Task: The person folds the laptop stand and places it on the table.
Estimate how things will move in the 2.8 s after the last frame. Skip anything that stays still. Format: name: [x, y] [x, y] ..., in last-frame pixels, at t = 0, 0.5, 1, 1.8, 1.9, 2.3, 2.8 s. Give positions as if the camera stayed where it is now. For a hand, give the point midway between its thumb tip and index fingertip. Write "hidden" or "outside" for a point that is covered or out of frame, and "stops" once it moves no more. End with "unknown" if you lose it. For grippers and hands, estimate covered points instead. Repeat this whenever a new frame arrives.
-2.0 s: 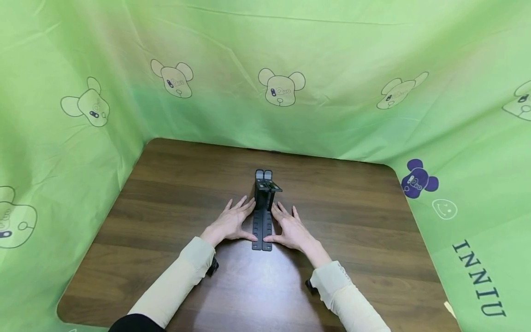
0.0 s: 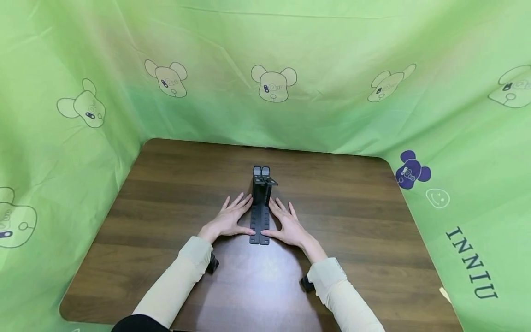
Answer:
left hand: [267, 215] [267, 215] [261, 184] [275, 179] [276, 179] [275, 178] [275, 171]
right hand: [280, 216] [279, 216] [290, 191] [283, 181] [283, 181] [283, 180] [284, 173]

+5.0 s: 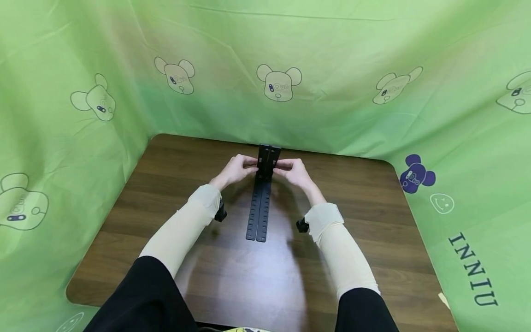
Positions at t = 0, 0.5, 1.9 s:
black folding laptop stand: [262, 190] [262, 190] [260, 201]
left hand: [274, 165] [276, 164] [270, 186]
right hand: [287, 166] [289, 166] [282, 187]

